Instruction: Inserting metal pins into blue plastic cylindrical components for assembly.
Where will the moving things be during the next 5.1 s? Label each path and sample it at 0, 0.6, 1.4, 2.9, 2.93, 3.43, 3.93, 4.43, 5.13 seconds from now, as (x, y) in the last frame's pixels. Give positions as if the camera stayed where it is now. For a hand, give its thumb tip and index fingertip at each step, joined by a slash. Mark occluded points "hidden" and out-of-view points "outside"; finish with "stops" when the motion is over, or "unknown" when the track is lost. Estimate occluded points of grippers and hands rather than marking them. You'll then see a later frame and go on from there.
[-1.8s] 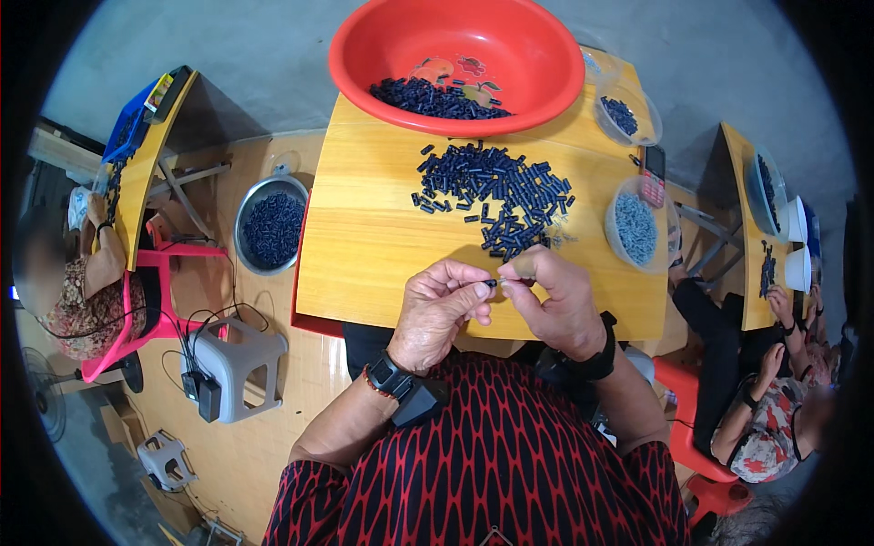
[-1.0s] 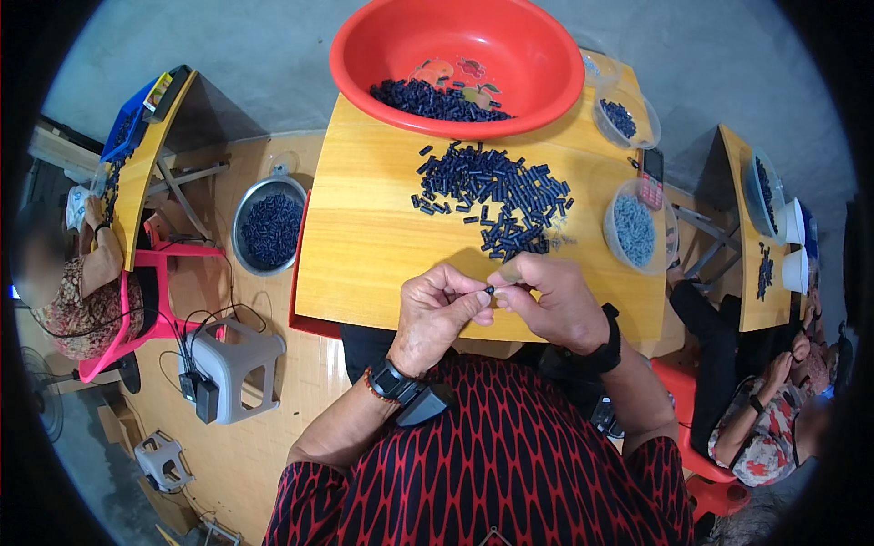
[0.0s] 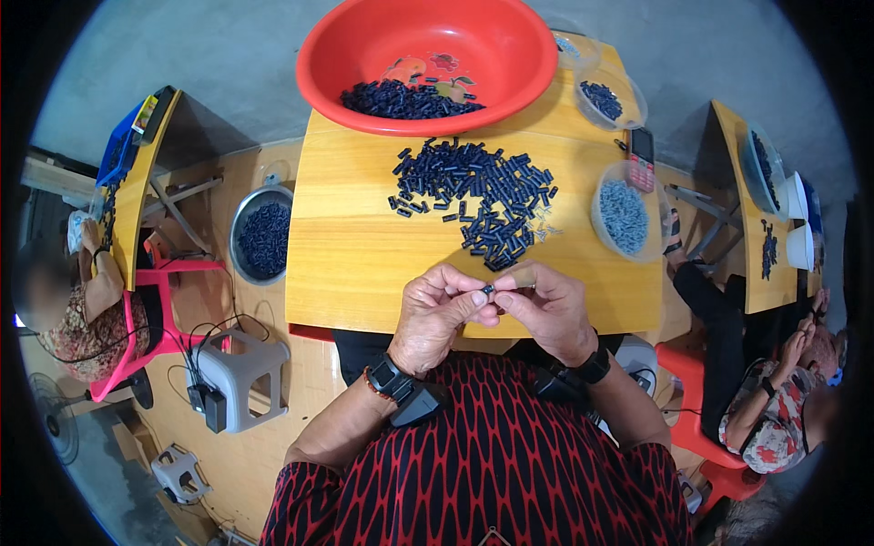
dark blue plastic cylinder: (488, 289) (486, 292) (420, 269) (419, 258) stops
left hand: (478, 295)/(477, 288) (483, 298)/(477, 291) (422, 278)/(418, 269) (414, 265)/(414, 256) (414, 265)/(414, 256) (417, 267)/(417, 258) (418, 265)/(418, 259) (423, 265)/(421, 262) (415, 261)/(422, 258)
right hand: (502, 299)/(499, 287) (497, 295)/(496, 287) (481, 254)/(480, 245) (433, 251)/(430, 247) (433, 250)/(430, 247) (428, 247)/(430, 249) (427, 249)/(427, 250) (425, 258)/(429, 262) (430, 278)/(425, 249)

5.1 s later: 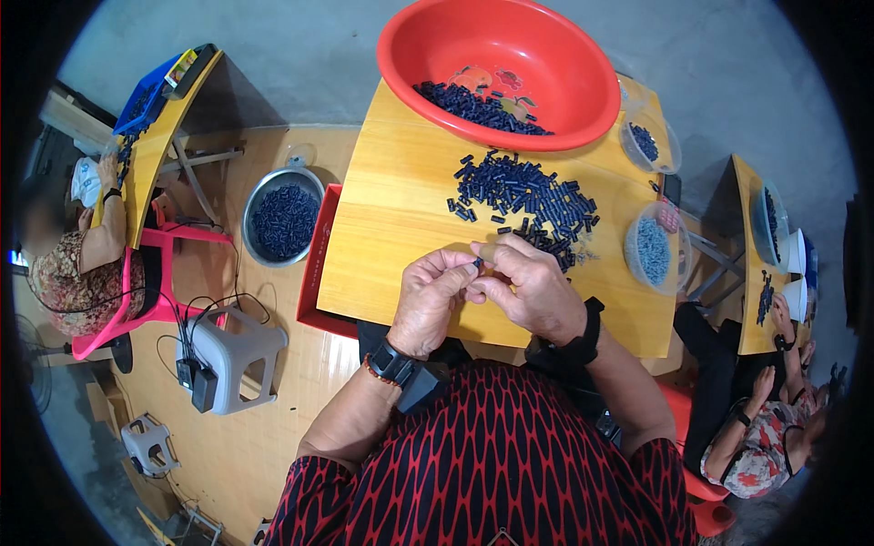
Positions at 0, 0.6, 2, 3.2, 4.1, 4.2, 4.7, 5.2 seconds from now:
dark blue plastic cylinder: (478, 263) (483, 272) (486, 284) hidden hidden hidden hidden hidden
left hand: (469, 264)/(476, 262) (479, 277)/(481, 267) (482, 288)/(485, 288) (269, 294)/(259, 292) (512, 295)/(508, 291) (505, 285)/(501, 282) stops
right hand: (485, 282)/(484, 254) (494, 272)/(490, 266) (483, 302)/(488, 286) (568, 295)/(576, 290) (583, 279)/(582, 272) (589, 272)/(590, 266) (585, 281)/(587, 277) (581, 279)/(586, 277)

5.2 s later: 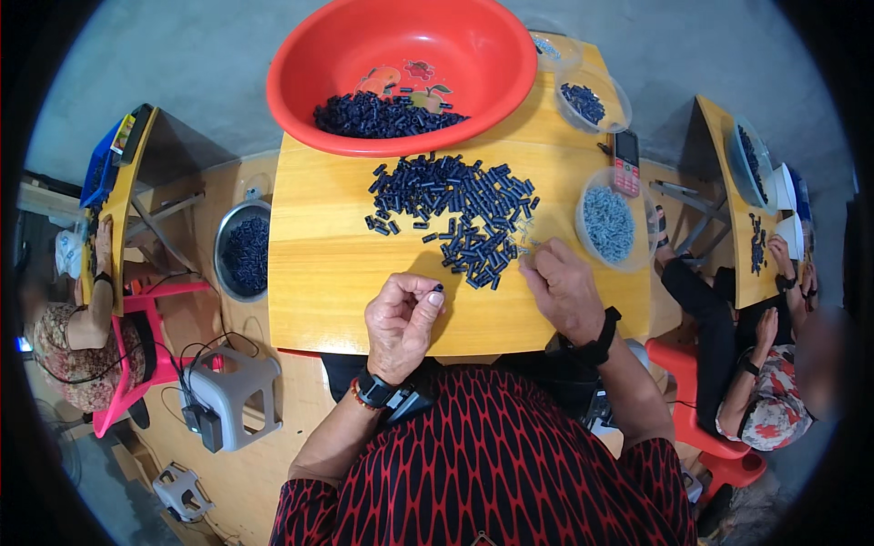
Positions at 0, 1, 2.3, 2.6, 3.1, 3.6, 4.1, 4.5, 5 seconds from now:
dark blue plastic cylinder: (438, 288) (441, 288) (425, 282) (423, 283) (418, 280) (357, 268) (359, 267) (360, 257) (396, 231)
small metal pin: (522, 257) (483, 295) (426, 279) hidden hidden hidden hidden hidden hidden
left hand: (439, 295)/(432, 289) (439, 294)/(434, 288) (425, 284)/(424, 280) (425, 283)/(424, 281) (419, 282)/(420, 281) (355, 274)/(350, 271) (360, 272)/(356, 268) (361, 261)/(356, 256) (401, 240)/(394, 232)
right hand: (528, 270)/(533, 267) (493, 297)/(491, 290) (443, 282)/(434, 272) (440, 289)/(427, 284) (434, 285)/(429, 279) (391, 222)/(387, 218) (394, 224)/(395, 222) (406, 225)/(407, 217) (455, 271)/(449, 263)

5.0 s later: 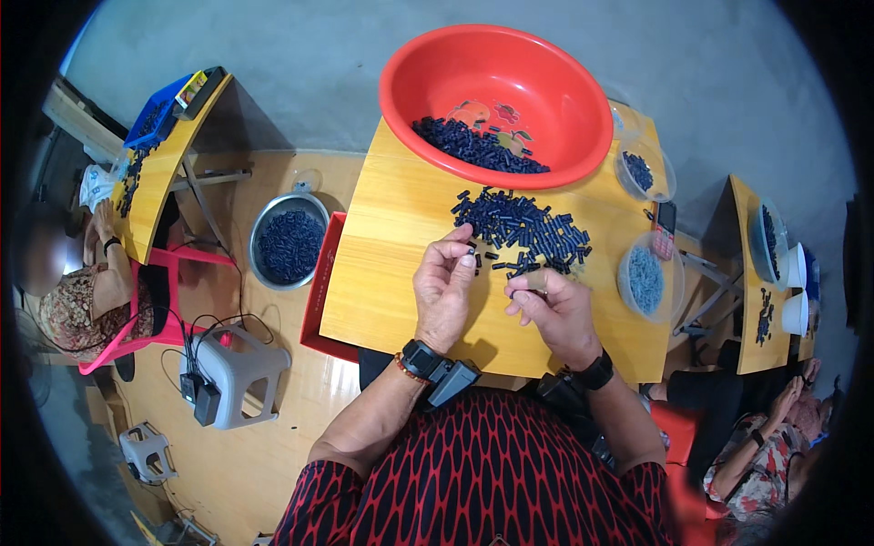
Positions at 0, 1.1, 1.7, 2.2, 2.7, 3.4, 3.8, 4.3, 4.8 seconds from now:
dark blue plastic cylinder: (471, 251) (476, 292) (474, 293) (466, 295) (473, 292) (486, 298) (495, 302) (502, 323) hidden
left hand: (473, 261)/(469, 252) (473, 298)/(470, 296) (473, 296)/(467, 295) (469, 297)/(464, 297) (469, 297)/(467, 296) (483, 303)/(479, 298) (487, 306)/(491, 303) (496, 325)/(499, 327) (500, 337)/(502, 342)
right hand: (518, 296)/(513, 289) (489, 286)/(485, 278) (487, 285)/(486, 279) (475, 289)/(481, 287) (483, 302)/(483, 277) (497, 298)/(498, 295) (505, 305)/(504, 290) (499, 343)/(511, 327) (502, 356)/(511, 342)

